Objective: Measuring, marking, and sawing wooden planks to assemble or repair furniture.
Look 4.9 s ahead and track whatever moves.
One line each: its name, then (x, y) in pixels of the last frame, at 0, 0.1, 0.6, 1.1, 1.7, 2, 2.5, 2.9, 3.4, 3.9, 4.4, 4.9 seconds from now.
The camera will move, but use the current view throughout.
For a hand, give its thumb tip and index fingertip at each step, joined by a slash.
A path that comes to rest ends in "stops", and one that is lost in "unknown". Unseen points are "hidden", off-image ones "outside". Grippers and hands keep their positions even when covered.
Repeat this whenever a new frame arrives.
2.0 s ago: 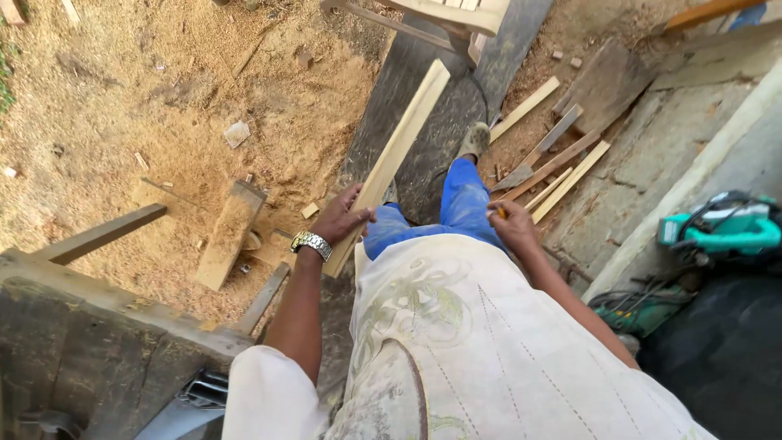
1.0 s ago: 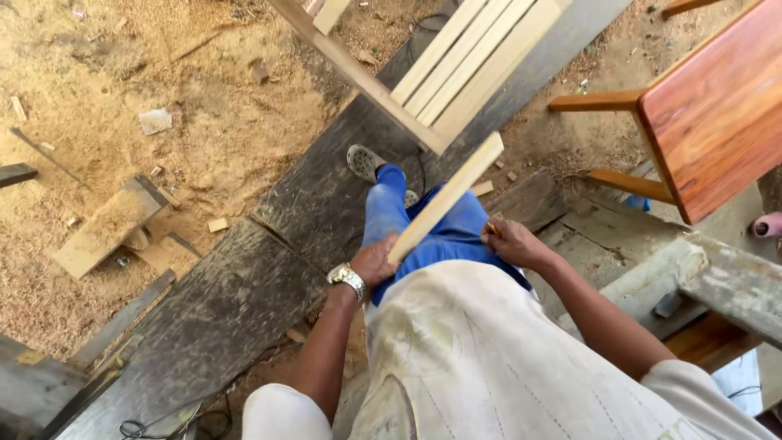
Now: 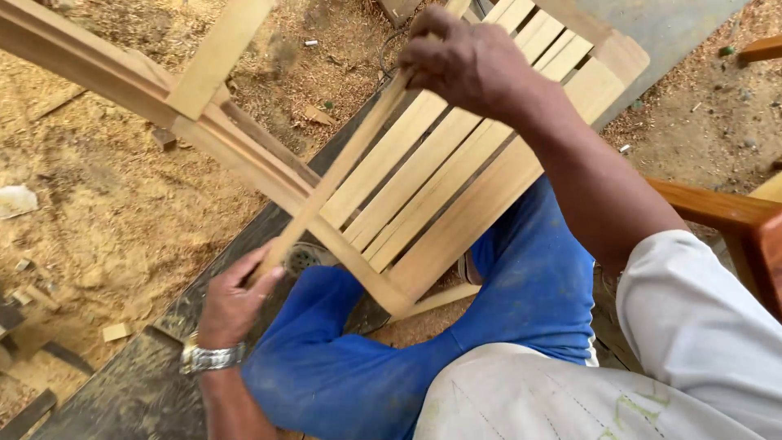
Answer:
pale wooden slat: (358, 143) (338, 144) (366, 78) (376, 80) (366, 86) (323, 93) (294, 162) (299, 195) (286, 208) (285, 212) (287, 210) (292, 211)
orange pencil: hidden hidden outside outside (396, 0) (356, 59) (273, 182) (294, 288) (281, 290) (278, 280) (279, 278) (287, 276)
left hand: (283, 274)/(274, 245) (262, 267)/(252, 242) (270, 216)/(265, 207) (285, 210)/(273, 202) (277, 228)/(271, 218) (243, 235)/(236, 227) (246, 260)/(242, 255) (251, 261)/(244, 257) (249, 261)/(244, 257) (247, 258)/(245, 253) (252, 256)/(251, 252) (257, 254)/(256, 252)
right hand: (407, 91)/(405, 71) (410, 64)/(409, 47) (420, 7)/outside (429, 11)/outside (408, 6)/(403, 4) outside (261, 193)/(265, 182) (290, 291)/(279, 295) (283, 290)/(267, 299) (286, 278)/(267, 288) (288, 276)/(270, 285) (295, 274)/(276, 283)

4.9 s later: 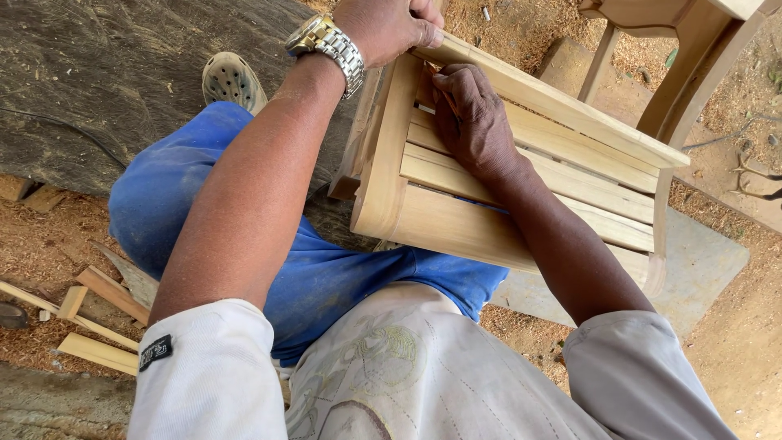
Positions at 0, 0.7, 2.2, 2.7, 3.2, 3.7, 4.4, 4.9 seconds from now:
pale wooden slat: (555, 101) (555, 104) (560, 102) (562, 108) (591, 51) (604, 56) (604, 101) (592, 105)
orange pencil: (447, 95) (446, 97) (451, 97) (458, 99) (597, 86) (592, 116) (570, 134) (556, 134)
left hand: (441, 36)/(432, 30) (440, 38)/(434, 34) (445, 35)/(438, 32) (449, 38)/(442, 36) (427, 5)/outside outside (447, 27)/(444, 16) (446, 36)/(441, 25)
right hand: (439, 101)/(441, 82) (438, 104)/(440, 85) (443, 100)/(444, 83) (452, 100)/(454, 84) (576, 89)/(582, 73) (572, 107)/(583, 91) (559, 127)/(561, 110) (545, 130)/(550, 115)

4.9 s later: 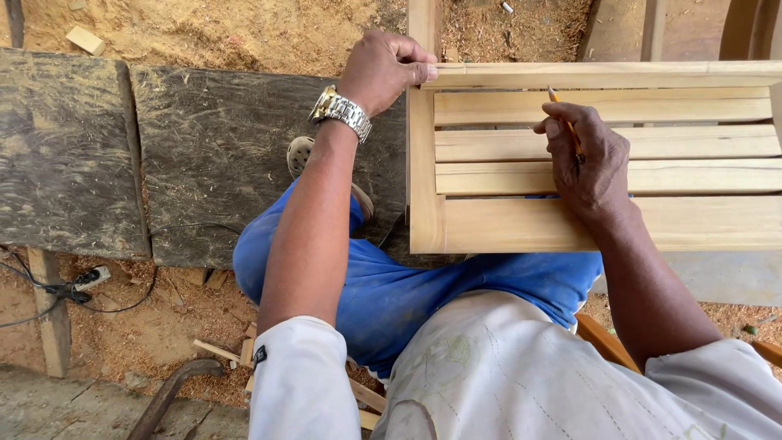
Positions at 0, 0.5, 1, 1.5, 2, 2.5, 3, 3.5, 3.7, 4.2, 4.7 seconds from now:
pale wooden slat: (607, 75) (596, 101) (548, 109) (418, 151) (328, 121) (97, 93) outside outside outside outside outside
orange pencil: (566, 121) (580, 137) (564, 128) (489, 165) (258, 89) outside outside outside outside outside outside
left hand: (435, 71)/(429, 64) (436, 93)/(429, 87) (446, 122)/(444, 110) (354, 201)/(326, 161) (221, 328)/outside unknown
right hand: (552, 121)/(552, 105) (558, 137)/(564, 127) (539, 144)/(564, 103) (460, 193)/(467, 139) (279, 171)/(293, 112) outside outside outside outside outside outside

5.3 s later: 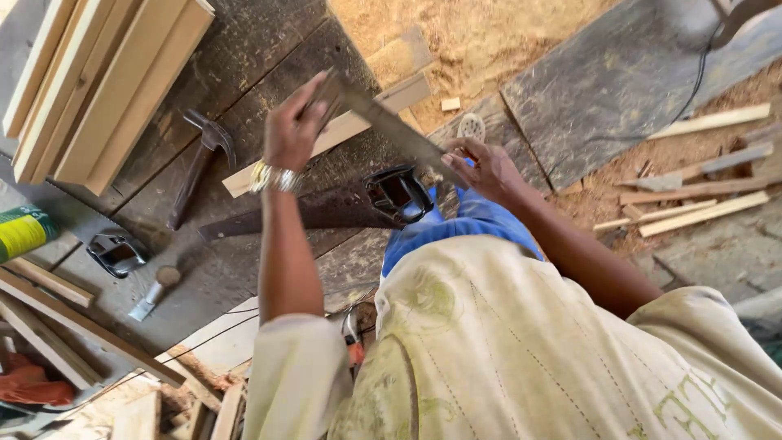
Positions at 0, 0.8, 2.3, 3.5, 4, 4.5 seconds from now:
orange pencil: (479, 144) (459, 146) (447, 77) (443, 87) stops
metal try square: (373, 112) (394, 42) (405, 6) (401, 7) stops
left hand: (320, 104)/(318, 73) (378, 106)/(377, 47) (380, 96)/(382, 48) stops
right hand: (450, 156)/(453, 142) (448, 145)/(448, 139) (430, 83)/(434, 48) (428, 84)/(425, 84) (431, 83)/(428, 78) (431, 83)/(427, 77)

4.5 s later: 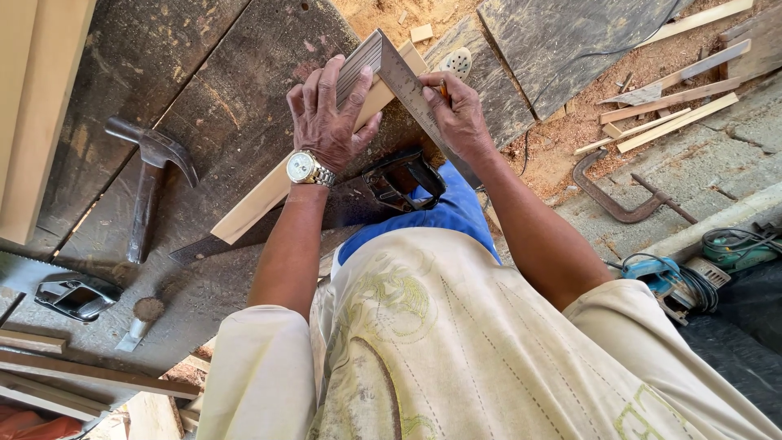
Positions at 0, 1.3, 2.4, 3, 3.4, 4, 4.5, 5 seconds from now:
pale wooden slat: (320, 143) (319, 143) (318, 143) (320, 144) (320, 147) (321, 149) (321, 153) (325, 189)
orange pencil: (445, 89) (438, 66) (424, 65) (426, 73) (436, 89) (418, 68) (438, 95) (531, 167)
metal try square: (403, 83) (406, 83) (404, 82) (405, 83) (403, 88) (403, 92) (405, 96) (415, 106)
right hand: (426, 91)/(420, 83) (435, 74)/(431, 58) (421, 75)/(416, 53) (429, 81)/(420, 64) (437, 93)/(428, 79) (421, 75)/(409, 57) (444, 97)/(434, 89) (526, 166)/(522, 155)

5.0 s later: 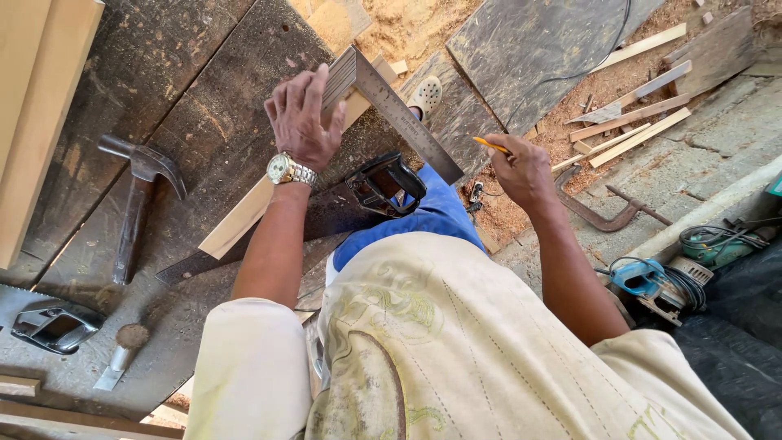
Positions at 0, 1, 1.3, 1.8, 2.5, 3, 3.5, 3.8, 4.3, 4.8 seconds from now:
pale wooden slat: (297, 159) (297, 159) (297, 159) (297, 159) (297, 159) (297, 159) (297, 159) (297, 159) (287, 185) (277, 177)
orange pencil: (494, 147) (435, 143) (395, 192) (335, 312) (257, 325) (233, 327) stops
metal try square: (382, 95) (246, 309) (242, 331) (216, 333) (184, 331) stops
dark rusty handsaw with black handle: (313, 216) (313, 216) (313, 216) (313, 216) (313, 216) (313, 216) (330, 232) (416, 242) (596, 141) (504, 112)
left hand: (343, 106)/(323, 67) (287, 330)/(282, 324) (293, 327)/(288, 326) (251, 338)/(246, 333) (325, 354)/(327, 347) (284, 325)/(280, 316) (348, 286)/(341, 274) (332, 267)/(327, 257) (308, 199)/(270, 176) (293, 183)/(271, 150)
right hand: (491, 151)/(487, 142) (451, 143)/(448, 147) (413, 193)/(416, 194) (337, 313)/(335, 306) (268, 331)/(257, 325) (451, 185)/(461, 164) (426, 203)/(428, 172) (493, 195)/(494, 172) outside/(762, 161) (553, 157)/(566, 155)

